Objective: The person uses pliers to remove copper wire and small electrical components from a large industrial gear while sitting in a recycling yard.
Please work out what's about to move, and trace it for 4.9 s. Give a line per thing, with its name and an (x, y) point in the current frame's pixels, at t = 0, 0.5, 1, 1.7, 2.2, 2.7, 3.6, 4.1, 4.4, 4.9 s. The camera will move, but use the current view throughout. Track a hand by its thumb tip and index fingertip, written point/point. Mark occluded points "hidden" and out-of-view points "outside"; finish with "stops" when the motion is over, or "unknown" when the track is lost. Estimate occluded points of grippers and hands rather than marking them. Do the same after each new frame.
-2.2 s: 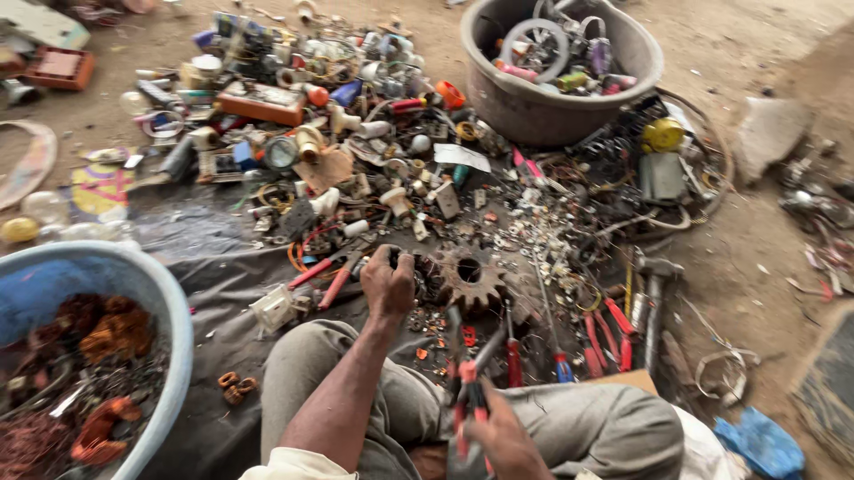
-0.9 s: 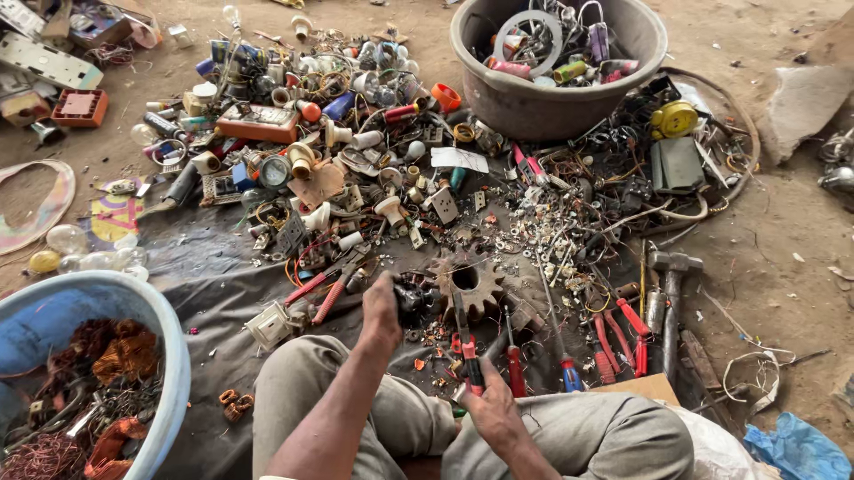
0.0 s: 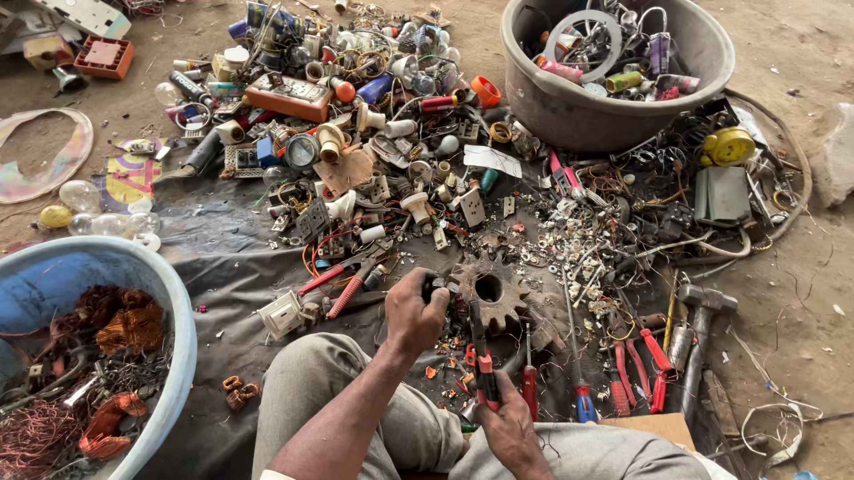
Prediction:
red and black handled pliers: (483, 363) (484, 362) (487, 365) (516, 346) (528, 345) (538, 350) (489, 355) (500, 353) (505, 357) (521, 357)
small black electric motor part: (435, 289) (429, 289) (433, 288) (471, 311) (477, 324) (439, 285) (448, 280) (450, 289) (446, 290) (440, 290)
left hand: (437, 287)/(435, 287) (436, 285)/(432, 289) (432, 281)/(435, 290) (472, 300)/(464, 297) (482, 328)/(474, 320) (442, 282)/(426, 283) (448, 288)/(437, 294) (454, 290)/(446, 294) (444, 289)/(435, 294) (444, 283)/(429, 283)
right hand: (476, 398)/(475, 388) (479, 404)/(480, 389) (491, 417)/(476, 383) (509, 393)/(503, 364) (513, 383)/(515, 366) (520, 393)/(521, 368) (493, 397)/(496, 389) (499, 392)/(497, 386) (505, 402)/(499, 369) (510, 401)/(507, 384)

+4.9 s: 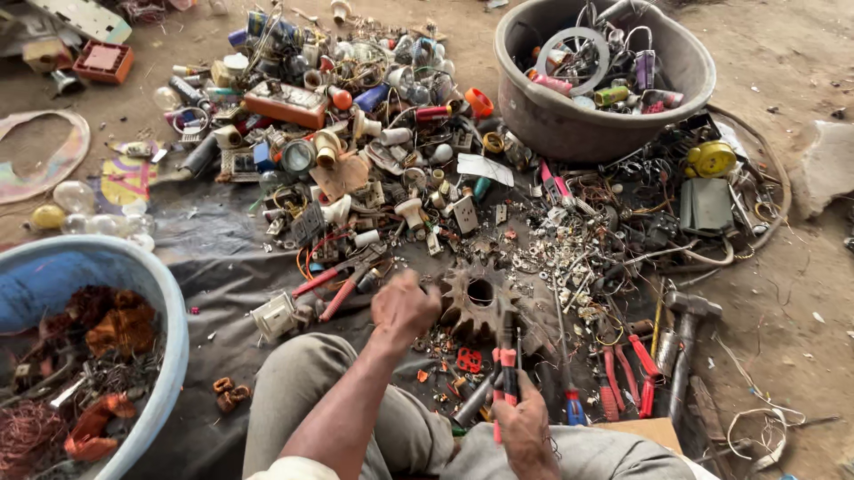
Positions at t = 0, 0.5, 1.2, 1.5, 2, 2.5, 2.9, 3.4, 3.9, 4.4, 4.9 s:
red and black handled pliers: (506, 357) (516, 350) (525, 352) (487, 358) (475, 355) (483, 356) (490, 363) (500, 358) (517, 340) (543, 339) (484, 360)
small black electric motor part: (426, 292) (407, 282) (393, 274) (407, 279) (425, 287) (437, 298) (412, 280) (415, 284) (442, 319) (447, 316) (420, 284)
left hand: (429, 286)/(414, 286) (410, 282)/(402, 287) (399, 269)/(394, 278) (415, 275)/(416, 282) (432, 286)/(431, 289) (443, 298)/(435, 291) (419, 279)/(410, 282) (427, 280)/(420, 280) (447, 306)/(451, 304) (452, 320)/(445, 315) (424, 280)/(423, 288)
right hand: (496, 401)/(493, 384) (501, 391)/(503, 374) (512, 394)/(511, 366) (482, 413)/(477, 364) (475, 400)/(467, 380) (480, 400)/(477, 384) (486, 407)/(479, 388) (489, 403)/(487, 373) (503, 380)/(506, 361) (521, 378)/(532, 343) (487, 414)/(478, 381)

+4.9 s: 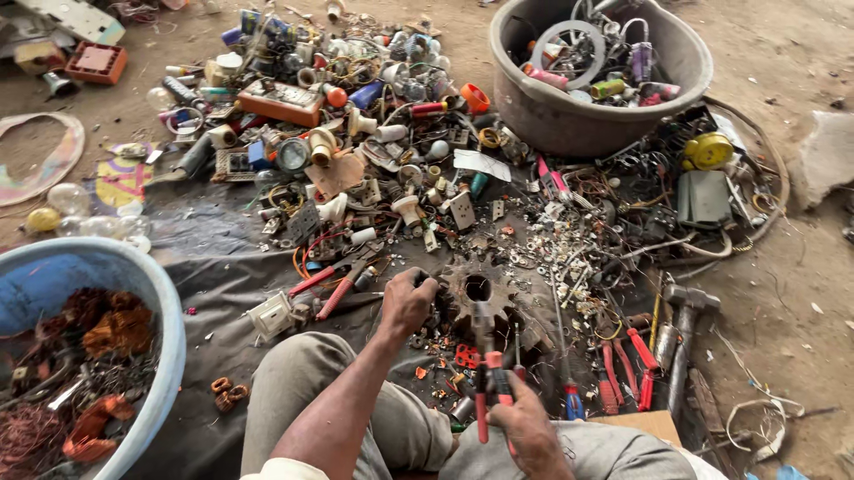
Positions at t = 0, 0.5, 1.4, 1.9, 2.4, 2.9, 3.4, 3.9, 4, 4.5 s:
red and black handled pliers: (488, 360) (485, 357) (486, 362) (503, 363) (511, 362) (483, 366) (487, 363) (499, 360) (499, 367) (482, 374)
small black electric motor part: (424, 284) (439, 298) (431, 288) (413, 283) (429, 286) (438, 292) (436, 292) (447, 299) (429, 286) (418, 285)
left hand: (428, 280)/(428, 288) (434, 287)/(438, 294) (431, 288)/(423, 290) (419, 285)/(412, 290) (435, 287)/(438, 285) (441, 295)/(440, 283) (434, 287)/(437, 286) (451, 300)/(452, 296) (436, 286)/(433, 286) (417, 274)/(408, 281)
right hand: (491, 413)/(482, 381) (487, 404)/(475, 384) (483, 404)/(479, 396) (505, 416)/(492, 389) (501, 405)/(500, 386) (491, 417)/(477, 387) (492, 416)/(479, 394) (494, 403)/(489, 371) (497, 414)/(491, 382) (493, 426)/(478, 391)

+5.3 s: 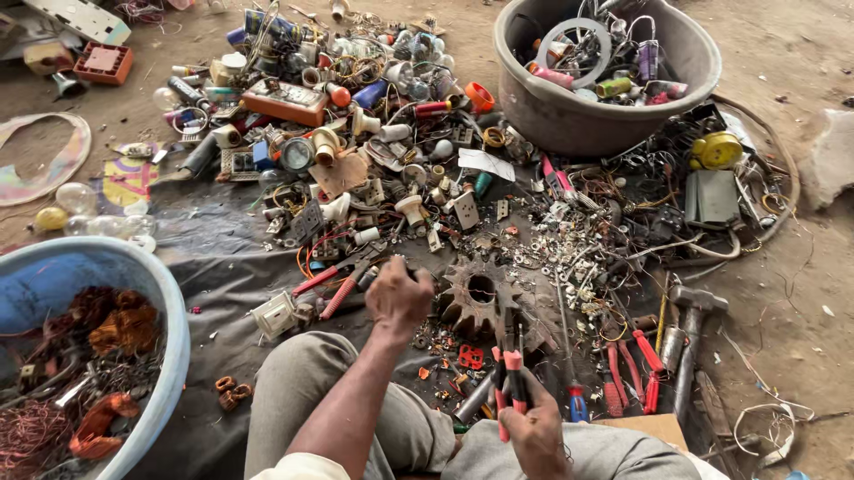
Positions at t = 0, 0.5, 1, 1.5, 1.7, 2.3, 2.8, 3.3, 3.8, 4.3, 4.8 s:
red and black handled pliers: (508, 359) (535, 349) (535, 347) (485, 360) (484, 357) (488, 365) (504, 354) stops
small black electric motor part: (412, 276) (399, 270) (435, 312) (436, 288) (440, 291) (436, 286) (435, 299) (439, 317) (452, 319) (442, 327) (436, 307)
left hand: (416, 271)/(407, 274) (412, 265)/(405, 268) (433, 286)/(447, 287) (440, 287)/(443, 284) (443, 293)/(445, 289) (435, 289)/(429, 293) (439, 292)/(446, 292) (438, 312)/(453, 301) (451, 327)/(465, 309) (442, 309)/(454, 304) (429, 300)/(452, 291)
right hand: (505, 411)/(501, 360) (526, 394)/(523, 371) (522, 382)/(523, 365) (491, 410)/(479, 381) (492, 411)/(480, 377) (494, 417)/(488, 403) (499, 404)/(494, 375) (505, 404)/(504, 382) (502, 403)/(503, 385) (504, 402)/(497, 366) (510, 405)/(502, 384)

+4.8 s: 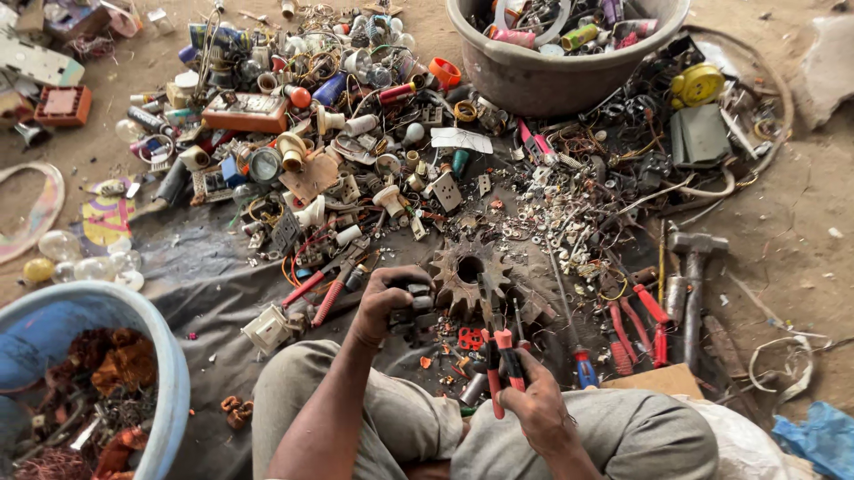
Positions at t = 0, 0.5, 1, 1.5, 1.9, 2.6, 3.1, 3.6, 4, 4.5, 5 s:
red and black handled pliers: (498, 340) (479, 357) (480, 341) (467, 356) (468, 355) (486, 363) (485, 360) (484, 366) (474, 362) (469, 370) (469, 363)
small black electric motor part: (414, 304) (412, 298) (418, 298) (416, 295) (422, 297) (432, 314) (427, 320) (418, 313) (410, 297) (410, 289) (422, 292)
left hand: (404, 298)/(429, 285) (402, 265)/(435, 270) (407, 272)/(434, 270) (418, 278)/(419, 277) (429, 293)/(424, 282) (426, 298)/(426, 286) (409, 284)/(416, 280) (409, 280)/(416, 276) (415, 283)/(420, 276) (413, 281)/(414, 269) (426, 288)/(422, 276)
right hand: (503, 393)/(494, 372) (491, 407)/(474, 373) (489, 395)/(475, 375) (464, 398)/(459, 378) (465, 395)/(465, 382) (488, 408)/(476, 377) (505, 413)/(495, 396) (503, 417)/(493, 388) (491, 411)/(484, 382) (485, 423)/(476, 405) (476, 423)/(471, 402)

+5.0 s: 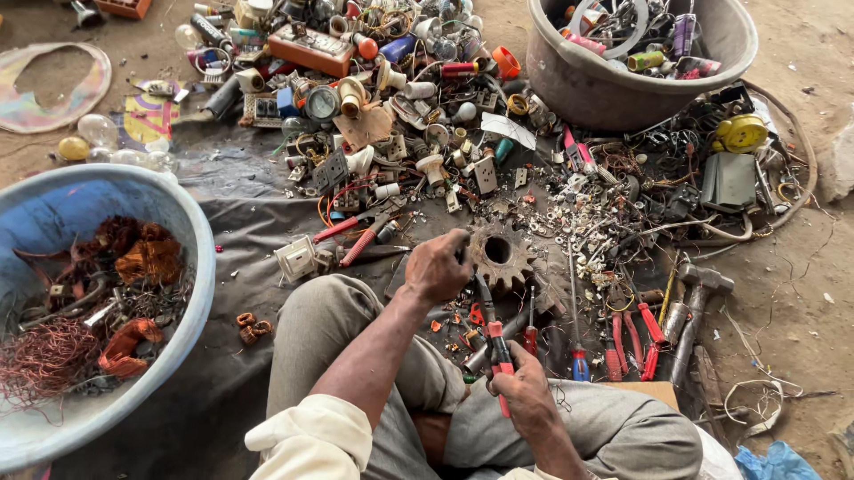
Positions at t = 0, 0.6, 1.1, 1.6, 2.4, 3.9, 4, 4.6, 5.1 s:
red and black handled pliers: (495, 329) (488, 327) (490, 328) (509, 324) (533, 304) (560, 312) (555, 315) (514, 324) (513, 332)
small black electric motor part: (462, 256) (456, 263) (459, 279) (457, 285) (477, 260) (464, 270) stops
left hand: (467, 253)/(464, 241) (456, 252)/(457, 247) (457, 251)/(453, 248) (463, 238)/(466, 244) (465, 279)/(462, 244) (473, 241)/(476, 244) stops
right hand: (493, 383)/(490, 364) (489, 382)/(479, 345) (489, 382)/(483, 347) (504, 378)/(501, 331) (528, 368)/(520, 319) (546, 362)/(552, 336) (544, 366)/(544, 335) (512, 363)/(512, 339) (511, 379)/(502, 348)

